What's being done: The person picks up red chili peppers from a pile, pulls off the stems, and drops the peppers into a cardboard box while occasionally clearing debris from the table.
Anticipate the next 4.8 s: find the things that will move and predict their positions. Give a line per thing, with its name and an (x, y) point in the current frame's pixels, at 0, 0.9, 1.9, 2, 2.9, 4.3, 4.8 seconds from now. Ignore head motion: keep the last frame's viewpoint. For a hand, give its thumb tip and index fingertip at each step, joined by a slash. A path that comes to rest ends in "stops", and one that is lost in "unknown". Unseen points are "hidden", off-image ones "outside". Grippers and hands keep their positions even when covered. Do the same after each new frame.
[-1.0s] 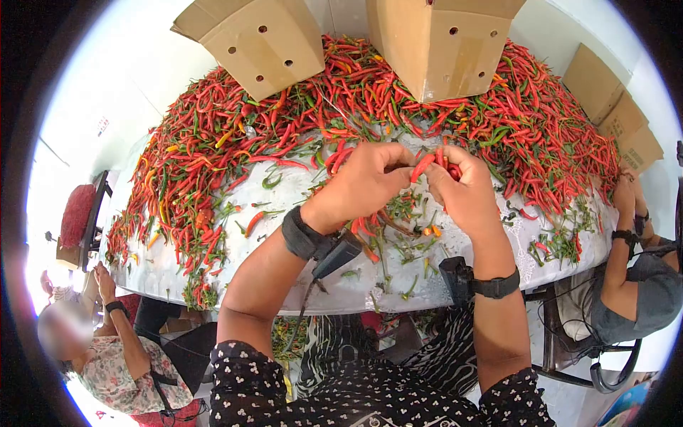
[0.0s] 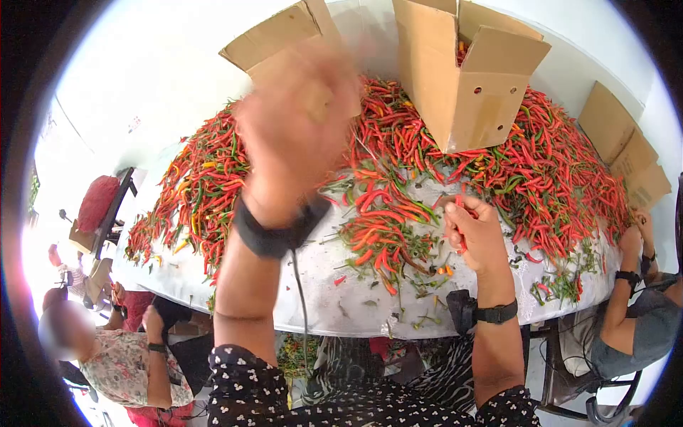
handful of red chili peppers: (461, 219) (453, 235) (433, 233) (433, 233) (437, 233) (457, 223) (451, 224)
left hand: (340, 75)/(347, 61) (381, 238)/(387, 228) (405, 213)/(406, 216) (401, 212)/(406, 214) (390, 231)/(386, 225) (374, 209)/(379, 209) (384, 245)/(374, 235)
right hand: (448, 205)/(444, 207) (444, 209)/(444, 218) (414, 232)/(413, 232) (415, 230)/(415, 235) (421, 231)/(418, 230) (443, 227)/(447, 216) (436, 231)/(434, 222)

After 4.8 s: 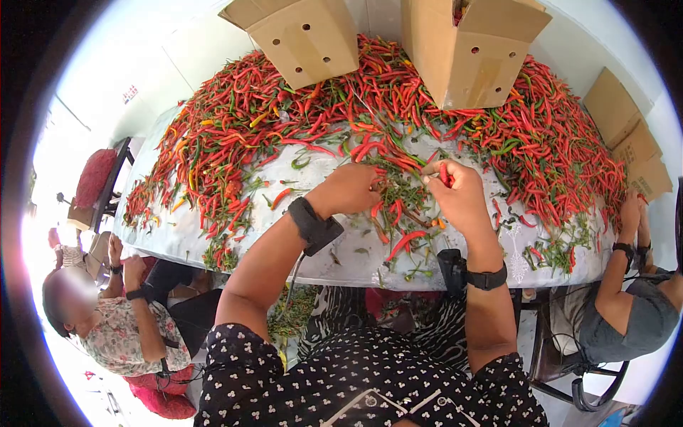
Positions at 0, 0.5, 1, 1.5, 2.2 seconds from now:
handful of red chili peppers: (444, 175) (429, 180) (439, 174) (460, 167) (427, 183)
yellow-orange chili pepper: hidden (391, 158) (391, 156) (331, 154) hidden
left hand: (378, 195)/(368, 185) (393, 161)/(393, 165) (399, 165)/(401, 171) (337, 151)/(347, 156) (377, 188)/(368, 181)
right hand: (429, 180)/(428, 173) (411, 187)/(411, 176) (423, 177)/(427, 175) (441, 170)/(443, 166) (416, 189)/(418, 182)

